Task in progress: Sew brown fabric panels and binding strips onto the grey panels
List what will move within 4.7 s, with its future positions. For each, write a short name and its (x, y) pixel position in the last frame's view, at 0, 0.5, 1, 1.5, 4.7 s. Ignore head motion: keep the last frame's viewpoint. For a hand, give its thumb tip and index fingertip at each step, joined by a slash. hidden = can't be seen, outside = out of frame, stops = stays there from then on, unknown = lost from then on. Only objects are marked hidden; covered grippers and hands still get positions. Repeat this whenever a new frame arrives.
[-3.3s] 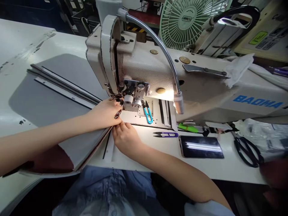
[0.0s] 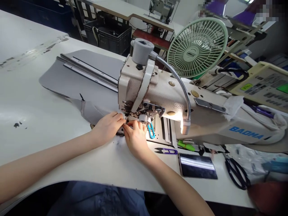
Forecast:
grey panel with white strips and sewn brown backing: (85, 77) (87, 71) (91, 72) (77, 74) hidden
right hand: (125, 129)/(123, 124) (128, 129)/(121, 127) (129, 129)/(121, 127) (129, 128)/(122, 127) outside

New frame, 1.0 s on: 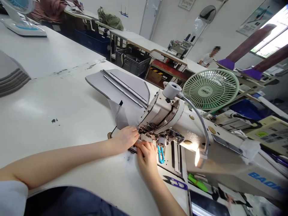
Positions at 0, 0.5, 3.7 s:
right hand: (140, 148)/(133, 145) (140, 147)/(134, 144) outside

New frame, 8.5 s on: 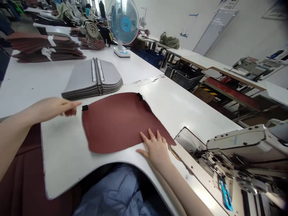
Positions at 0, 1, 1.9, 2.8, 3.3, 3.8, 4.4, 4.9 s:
brown fabric panel: (119, 122) (134, 120) (166, 200) (168, 204) (169, 207) (169, 206) (167, 204) (167, 197)
grey panel with two white strips: (94, 73) (112, 98) (160, 139) (159, 139) (166, 141) (166, 140) (167, 139) (171, 136)
left hand: (82, 102)/(75, 112) (154, 89)/(154, 75) (176, 169)/(192, 167) (176, 167)/(192, 166) (185, 172)/(196, 170) (187, 171)/(197, 168) (192, 172)/(191, 174) (192, 167)/(191, 170)
right hand: (137, 149)/(142, 132) (160, 134)/(158, 125) (185, 204)/(174, 187) (182, 195)/(173, 179) (186, 200)/(177, 181) (187, 196)/(178, 179) (186, 195)/(178, 179) (191, 192)/(186, 174)

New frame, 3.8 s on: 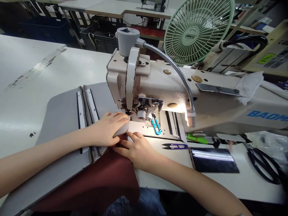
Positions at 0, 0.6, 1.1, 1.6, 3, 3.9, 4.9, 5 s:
brown fabric panel: (104, 183) (101, 183) (95, 180) (92, 180) (77, 177) (68, 151) (85, 147) (85, 147)
grey panel with two white strips: (85, 125) (85, 123) (90, 116) (90, 112) (81, 106) (83, 99) stops
left hand: (117, 134)/(128, 122) (121, 131)/(124, 132) (116, 128)/(123, 129) (121, 124)/(125, 125) (118, 133)/(122, 128) (105, 139)/(117, 128) (117, 128)/(124, 120) (116, 128)/(125, 120)
right hand: (125, 153)/(113, 148) (124, 153)/(114, 147) (127, 146)/(118, 137) (129, 148)/(119, 134) (117, 155)/(113, 141) (112, 158)/(106, 147) (109, 164)/(104, 154) (109, 165)/(103, 153)

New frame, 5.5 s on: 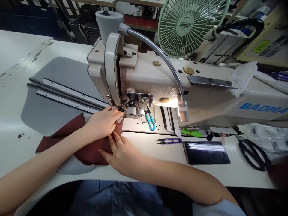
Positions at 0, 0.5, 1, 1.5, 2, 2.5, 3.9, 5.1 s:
brown fabric panel: (76, 144) (78, 141) (78, 141) (78, 140) (80, 133) (80, 131) (81, 122) (87, 105)
grey panel with two white strips: (70, 98) (69, 96) (70, 95) (69, 96) (69, 92) (70, 94) (67, 75) (68, 66)
left hand: (113, 120)/(120, 116) (115, 122)/(121, 116) (116, 123)/(121, 118) (114, 122)/(122, 118) (115, 117)/(119, 117) (118, 116)/(119, 120) (109, 129)/(118, 124) (115, 112)/(116, 118)
right hand: (107, 157)/(100, 147) (111, 151)/(104, 142) (111, 150)/(102, 141) (111, 150)/(102, 142) (113, 143)/(104, 137) (114, 139)/(108, 135) (107, 149)/(107, 137) (108, 133)/(111, 119)

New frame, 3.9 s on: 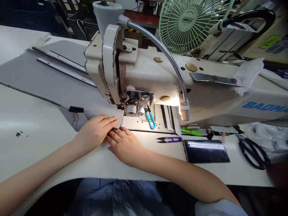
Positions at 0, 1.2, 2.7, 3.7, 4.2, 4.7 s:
brown fabric panel: (80, 120) (87, 103) (83, 99) outside outside (10, 203)
grey panel with two white strips: (65, 72) (66, 63) (66, 61) (55, 106) (70, 110) (74, 117)
left hand: (108, 127)/(118, 123) (114, 111)/(116, 116) (109, 109)/(112, 109) unknown
right hand: (106, 148)/(106, 136) (108, 131)/(111, 118) (110, 127)/(103, 122) (104, 127)/(104, 128) (112, 132)/(110, 131) (118, 133)/(117, 132)

